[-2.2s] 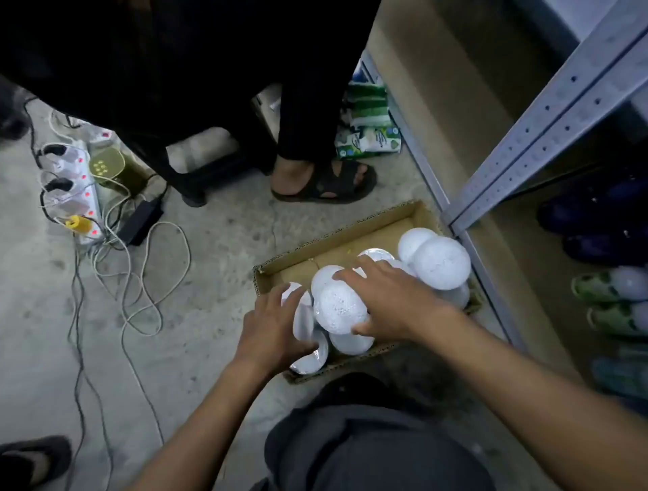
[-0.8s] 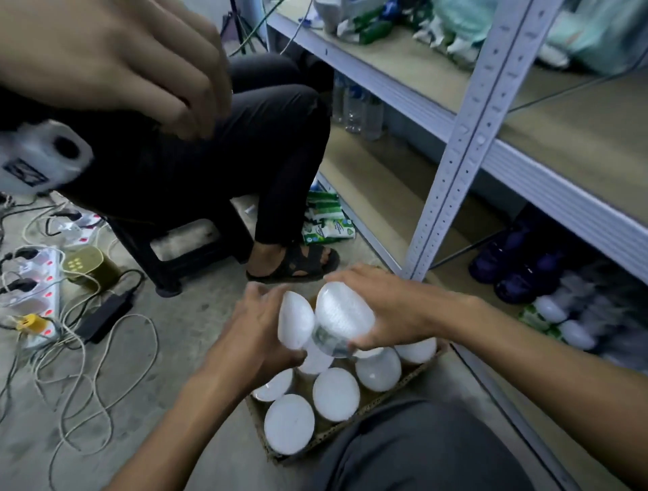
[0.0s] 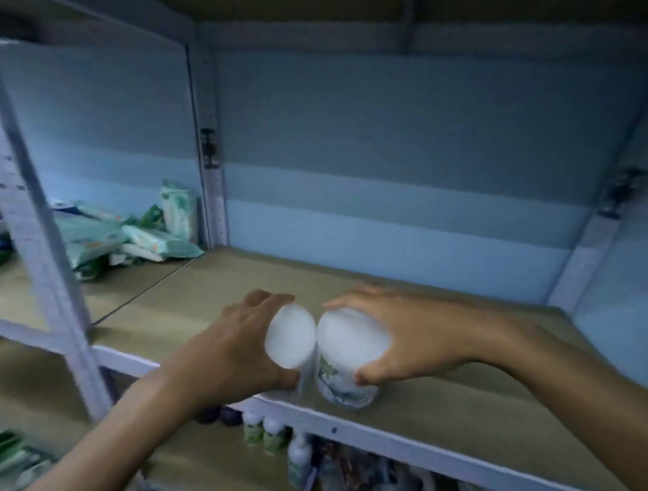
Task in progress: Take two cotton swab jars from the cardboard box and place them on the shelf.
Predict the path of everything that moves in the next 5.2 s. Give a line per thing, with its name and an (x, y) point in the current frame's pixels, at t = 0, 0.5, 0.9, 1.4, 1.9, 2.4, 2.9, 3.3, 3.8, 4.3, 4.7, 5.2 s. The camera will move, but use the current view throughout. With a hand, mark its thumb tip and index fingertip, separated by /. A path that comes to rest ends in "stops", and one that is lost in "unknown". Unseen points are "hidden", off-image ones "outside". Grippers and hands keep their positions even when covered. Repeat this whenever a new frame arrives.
white cotton swab jar: (290, 349) (461, 330) (475, 313) (495, 301) (502, 292) (501, 287) hidden hidden hidden hidden hidden hidden
white cotton swab jar: (350, 356) (527, 344) (535, 330) (538, 312) (541, 303) (540, 297) hidden hidden hidden hidden hidden hidden
left hand: (302, 379)/(300, 292) (463, 342)/(478, 295) (476, 320)/(496, 287) (488, 293)/(511, 279) (491, 290)/(514, 274) (492, 288)/(508, 273) (320, 294)/(335, 276) (11, 465)/(40, 426) outside outside outside outside
right hand: (355, 377)/(321, 301) (521, 345)/(504, 299) (529, 326)/(521, 293) (539, 306)/(530, 281) (522, 288)/(542, 275) (518, 286)/(539, 266) (395, 257)/(390, 246) (135, 353)/(134, 350) outside/(79, 490) outside outside outside/(49, 482)

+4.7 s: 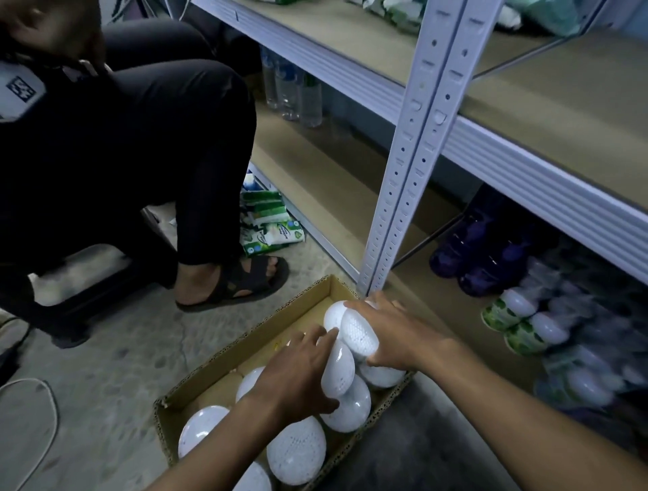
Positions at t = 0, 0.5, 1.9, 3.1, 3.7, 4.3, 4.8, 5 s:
white cotton swab jar: (337, 368) (348, 340) hidden hidden outside outside hidden hidden
white cotton swab jar: (358, 333) (394, 304) hidden hidden hidden outside hidden hidden
left hand: (340, 398)/(340, 320) (361, 383)/(350, 280) unknown
right hand: (366, 358)/(346, 300) (395, 338)/(380, 270) unknown

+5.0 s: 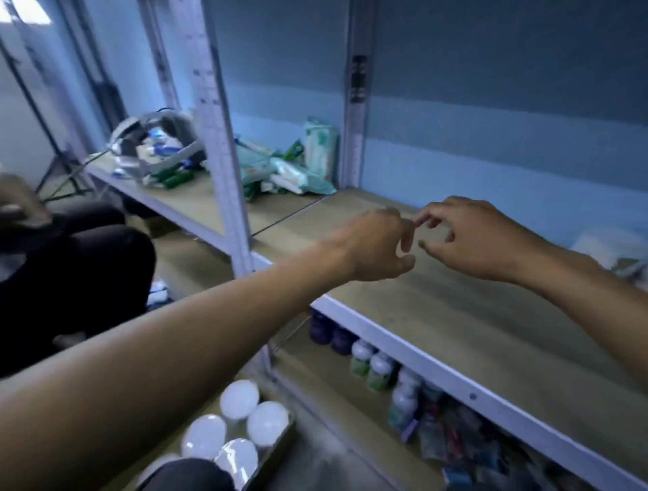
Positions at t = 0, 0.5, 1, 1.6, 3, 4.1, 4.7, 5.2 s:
white cotton swab jar: (240, 401) (240, 401) (240, 401) (244, 393) (236, 295) (484, 296) (496, 249) (502, 231)
white cotton swab jar: (267, 423) (267, 423) (267, 423) (260, 418) (275, 325) (571, 336) (557, 268) (554, 240)
left hand: (412, 257)/(405, 246) (220, 325)/(221, 312) (226, 390)/(232, 363) (241, 415)/(237, 376) (245, 331)/(243, 272) (501, 305)/(482, 252) (508, 254)/(502, 226) (517, 227)/(508, 204)
right hand: (423, 242)/(410, 227) (263, 318)/(255, 309) (264, 394)/(258, 374) (265, 438)/(258, 395) (281, 343)/(280, 271) (548, 335)/(550, 281) (548, 273)/(545, 235) (546, 247)/(546, 214)

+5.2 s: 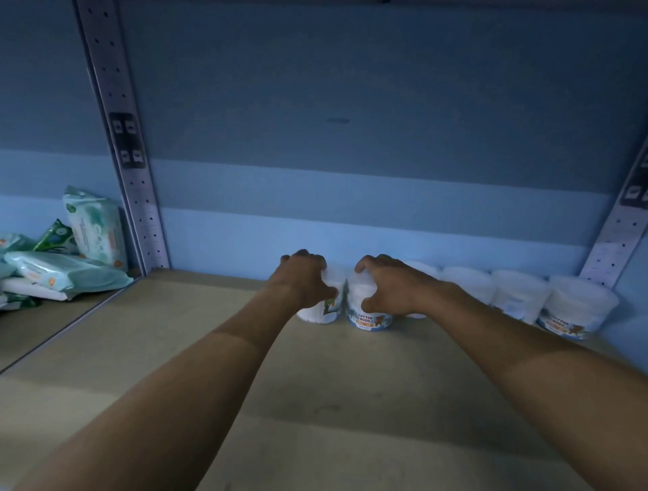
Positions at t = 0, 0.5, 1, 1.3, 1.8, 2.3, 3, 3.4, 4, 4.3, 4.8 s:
white cotton swab jar: (323, 297) (326, 285) (318, 280) stops
white cotton swab jar: (368, 301) (361, 288) (366, 283) stops
left hand: (335, 288)/(323, 263) (336, 277)/(320, 255) (305, 278)/(298, 255) (169, 328)/(168, 297) outside outside outside outside outside outside/(110, 425) outside/(546, 357)
right hand: (365, 303)/(356, 267) (360, 292)/(354, 258) (344, 292)/(331, 254) (232, 344)/(205, 302) outside outside outside outside outside outside/(229, 427) outside/(646, 410)

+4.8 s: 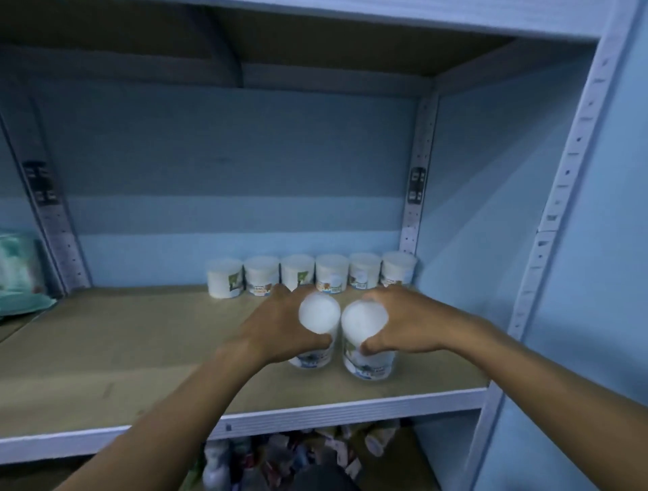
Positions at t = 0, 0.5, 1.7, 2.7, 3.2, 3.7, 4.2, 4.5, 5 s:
white cotton swab jar: (316, 328) (357, 320) (381, 287) (378, 282) stops
white cotton swab jar: (367, 338) (409, 318) (409, 285) hidden hidden hidden hidden hidden hidden
left hand: (331, 339)/(320, 286) (373, 323)/(359, 283) (388, 290)/(369, 266) (204, 312)/(200, 301) outside outside outside outside outside
right hand: (358, 350)/(356, 300) (395, 320)/(408, 288) (411, 287)/(406, 270) (231, 294)/(219, 281) outside outside outside outside outside

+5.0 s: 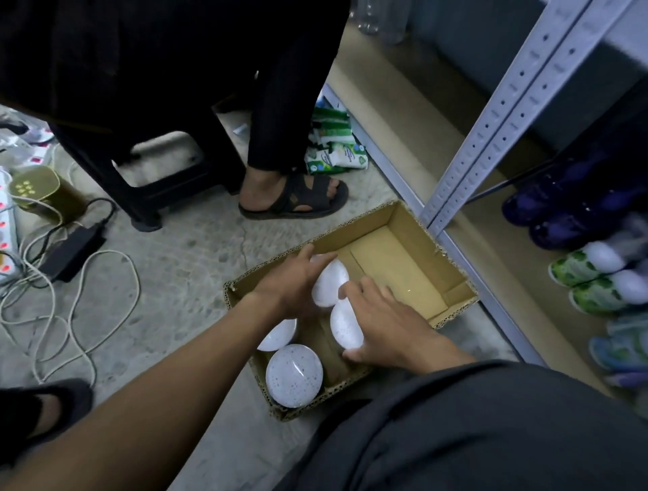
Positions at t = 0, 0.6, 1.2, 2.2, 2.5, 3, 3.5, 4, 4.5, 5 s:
white cotton swab jar: (329, 283) (584, 79) hidden hidden hidden hidden hidden hidden hidden hidden
white cotton swab jar: (346, 324) outside hidden hidden hidden hidden hidden hidden hidden hidden
left hand: (332, 309)/(335, 250) (543, 176)/(555, 3) unknown
right hand: (347, 352)/(341, 296) (600, 241)/(615, 75) unknown

